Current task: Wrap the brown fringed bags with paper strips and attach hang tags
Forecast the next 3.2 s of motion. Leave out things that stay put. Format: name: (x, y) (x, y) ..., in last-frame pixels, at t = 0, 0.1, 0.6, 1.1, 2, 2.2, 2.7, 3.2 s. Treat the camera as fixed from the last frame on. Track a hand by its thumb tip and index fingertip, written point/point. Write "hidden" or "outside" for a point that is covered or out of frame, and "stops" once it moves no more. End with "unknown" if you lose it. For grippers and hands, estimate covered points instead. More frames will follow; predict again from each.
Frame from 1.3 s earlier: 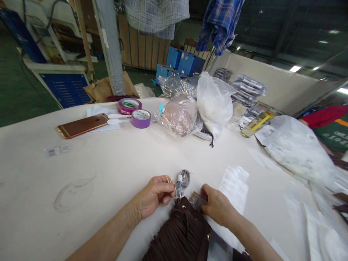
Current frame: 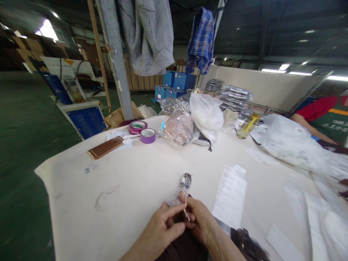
brown fringed bag: (185, 246) (185, 246) (183, 237) (188, 238) hidden hidden (187, 245) (187, 254)
hang tag in clear sleeve: (174, 203) (176, 203) (147, 182) (164, 182) stops
coiled plastic-wrapped bag strap: (185, 181) (185, 181) (185, 181) (187, 182) (206, 196) (205, 207) (201, 214) (202, 220)
left hand: (184, 223)/(187, 206) (181, 209)/(183, 199) (142, 186)/(148, 185) (184, 180)/(178, 180) (205, 197)/(203, 196) (205, 207)/(202, 208) (202, 212)/(198, 214) (205, 219)/(204, 217)
right hand: (179, 194)/(183, 204) (180, 196)/(180, 205) (193, 200)/(194, 200) (208, 210)/(205, 209) unknown

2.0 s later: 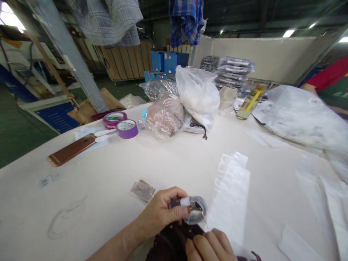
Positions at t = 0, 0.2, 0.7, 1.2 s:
coiled plastic-wrapped bag strap: (192, 208) (191, 224) (187, 231) (188, 242)
left hand: (190, 211)/(190, 205) (191, 225)/(190, 222) (186, 233)/(184, 229) (188, 248)/(190, 239)

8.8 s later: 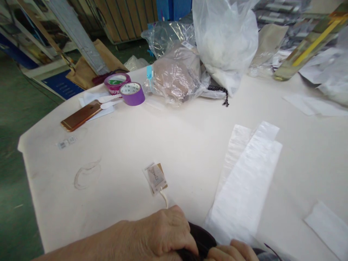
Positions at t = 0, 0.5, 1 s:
brown fringed bag: (201, 245) outside outside
left hand: outside (194, 257)/(198, 234) (210, 237)/(198, 233)

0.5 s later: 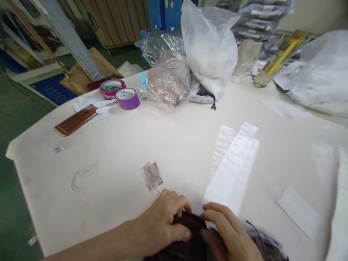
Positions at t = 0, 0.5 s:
brown fringed bag: (195, 243) outside
left hand: (187, 239)/(190, 219) (200, 220)/(191, 219)
right hand: (208, 231)/(203, 219) (243, 227)/(244, 236)

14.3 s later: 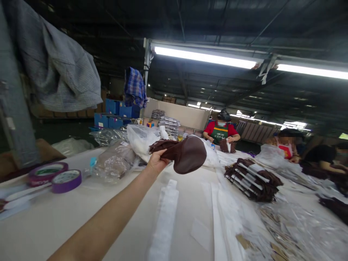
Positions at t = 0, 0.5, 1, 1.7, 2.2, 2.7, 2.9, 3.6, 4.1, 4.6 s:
brown fringed bag: (182, 154) outside outside outside outside outside outside outside outside outside
left hand: (165, 147)/(168, 146) outside outside outside outside outside outside outside outside outside

